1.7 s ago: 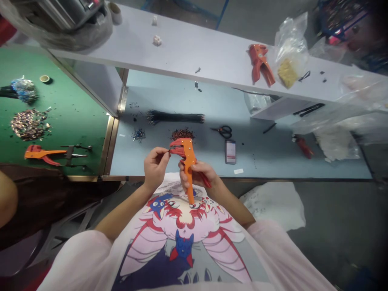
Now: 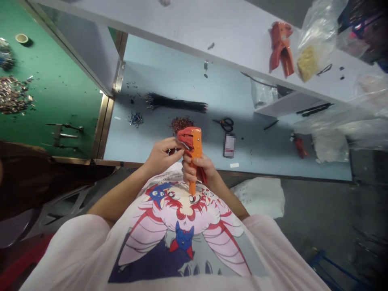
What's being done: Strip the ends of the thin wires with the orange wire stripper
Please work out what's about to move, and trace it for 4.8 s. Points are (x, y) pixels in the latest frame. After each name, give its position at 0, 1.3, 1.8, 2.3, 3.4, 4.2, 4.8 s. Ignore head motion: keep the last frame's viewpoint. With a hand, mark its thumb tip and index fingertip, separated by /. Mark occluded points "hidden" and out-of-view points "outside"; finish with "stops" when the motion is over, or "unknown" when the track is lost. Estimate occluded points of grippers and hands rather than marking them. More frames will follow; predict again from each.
orange wire stripper: (195, 150) (192, 140) (198, 148) (198, 144) (198, 144) (203, 146) (195, 146)
thin black wire: (179, 145) (166, 139) (159, 148) (170, 148) (174, 156) (163, 150) (168, 138)
left hand: (184, 150)/(188, 150) (167, 140)/(168, 140) (162, 149)/(161, 150) (172, 148)/(173, 149) (174, 161)/(174, 160) (163, 153)/(163, 154) (168, 142)/(169, 140)
right hand: (194, 159)/(189, 161) (190, 137)/(188, 141) (196, 157)/(199, 153) (186, 148)/(185, 142) (178, 154)/(178, 155) (200, 150)/(201, 149) (197, 160)/(190, 150)

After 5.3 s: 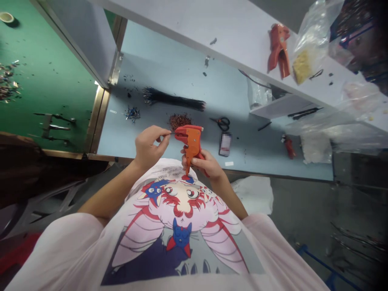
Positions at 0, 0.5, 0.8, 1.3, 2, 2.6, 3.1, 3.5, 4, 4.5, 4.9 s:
orange wire stripper: (193, 143) (190, 142) (189, 140) (199, 142) (193, 146) (191, 145) (189, 144) (197, 138) (181, 152) stops
thin black wire: (170, 133) (171, 134) (170, 133) (166, 133) (171, 136) (170, 136) (169, 137) (163, 134) (165, 140) (173, 144) (132, 129)
left hand: (169, 136)/(171, 135) (169, 136)/(171, 135) (168, 136)/(172, 136) (165, 136)/(167, 136) (170, 138)/(171, 138) (170, 138)/(172, 137) (169, 139)/(171, 138) (162, 137)/(164, 137) (164, 141)/(165, 142) (171, 147)/(173, 147) (134, 131)/(135, 132)
right hand: (192, 161)/(184, 153) (189, 158)/(184, 155) (186, 153)/(186, 157) (196, 153)/(192, 146) (193, 163)/(183, 157) (189, 162)/(183, 158) (186, 158)/(187, 160) (191, 149)/(191, 143) (184, 155)/(185, 148) (181, 146)/(178, 146) (221, 134)/(219, 132)

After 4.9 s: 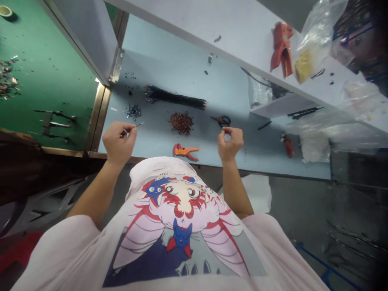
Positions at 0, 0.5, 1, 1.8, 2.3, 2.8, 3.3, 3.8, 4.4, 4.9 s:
orange wire stripper: (184, 151) (184, 151) (184, 151) (184, 149) (185, 141) (191, 143) (196, 143) (194, 142) (199, 145) (197, 146)
thin black wire: (135, 126) (148, 139) (149, 136) (151, 126) (157, 131) (166, 136) (173, 142) (176, 143) (168, 134) (170, 136)
left hand: (137, 129)/(138, 130) (149, 141)/(150, 141) (149, 137)/(151, 137) (154, 126)/(150, 127) (160, 131)/(155, 129) (166, 138)/(167, 138) (173, 144)/(173, 146) (177, 144)/(176, 148) (167, 136)/(168, 136) (169, 140)/(172, 139)
right hand: (223, 132)/(221, 131) (182, 135)/(182, 131) (168, 122)/(168, 116) (186, 157)/(189, 147) (188, 152)/(186, 147) (193, 149)/(180, 152) (197, 150)/(184, 155) (194, 149)/(184, 155) (201, 154)/(187, 157) (198, 157)/(187, 158)

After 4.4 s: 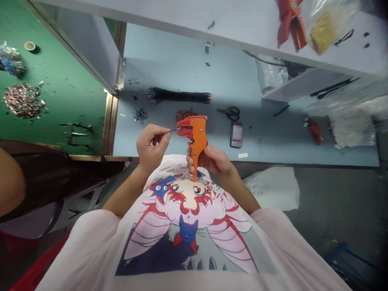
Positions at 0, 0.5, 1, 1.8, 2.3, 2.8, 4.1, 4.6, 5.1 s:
orange wire stripper: (198, 138) (197, 139) (197, 140) (206, 127) (205, 119) (200, 126) (198, 142) (198, 139) (198, 138)
thin black wire: (170, 131) (172, 133) (172, 133) (172, 135) (173, 144) (164, 129) (184, 139) stops
left hand: (169, 133)/(170, 133) (171, 137)/(174, 136) (170, 137)/(173, 135) (170, 138)/(173, 138) (170, 145)/(173, 145) (164, 134)/(164, 131) (185, 144)/(188, 143) stops
right hand: (205, 148)/(191, 152) (202, 151)/(191, 153) (201, 153)/(191, 154) (200, 146)/(197, 137) (195, 137)/(200, 130) (194, 139)/(197, 134) (203, 155)/(190, 154) (201, 149)/(193, 154) (199, 148)/(194, 154)

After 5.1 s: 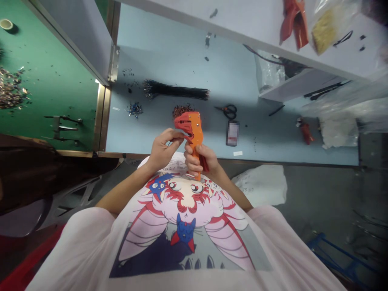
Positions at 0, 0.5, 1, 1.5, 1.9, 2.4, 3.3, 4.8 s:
orange wire stripper: (196, 136) (192, 134) (192, 135) (178, 126) (194, 134) (193, 140) (192, 142) (190, 139)
thin black wire: (183, 135) (162, 136) (162, 121) (152, 133) (165, 124) (166, 133) (170, 135) (167, 130)
left hand: (181, 139)/(185, 139) (163, 138)/(165, 139) (163, 123)/(164, 122) (153, 134)/(152, 135) (164, 127)/(166, 127) (164, 135)/(166, 134) (167, 138)/(170, 137) (165, 132)/(167, 133)
right hand: (196, 146)/(191, 152) (187, 134)/(188, 137) (186, 143)/(189, 141) (175, 136)/(177, 134) (192, 149)/(187, 140) (191, 156)/(183, 148) (189, 159)/(185, 156) (187, 156)/(183, 152)

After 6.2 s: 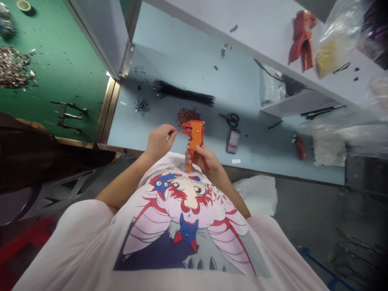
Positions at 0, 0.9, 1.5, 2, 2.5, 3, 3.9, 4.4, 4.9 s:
orange wire stripper: (196, 138) (205, 127) (211, 117) (203, 130) (201, 139) (199, 141) (197, 139) (200, 141) (204, 145)
thin black wire: (176, 131) (183, 140) (159, 129) (168, 127) (178, 130) (177, 132) (172, 129) (167, 141) (177, 122)
left hand: (175, 133)/(176, 134) (180, 141)/(182, 142) (157, 131)/(159, 131) (167, 129)/(169, 129) (177, 133)/(178, 132) (175, 134)/(178, 133) (171, 131)/(173, 130) (169, 141)/(167, 142) (179, 125)/(177, 126)
right hand: (195, 147)/(190, 149) (191, 141)/(196, 134) (204, 129)/(208, 123) (202, 144)/(199, 136) (199, 149)/(189, 149) (196, 151)/(190, 154) (198, 150)/(190, 149) (194, 146)/(196, 145) (199, 148)/(200, 148)

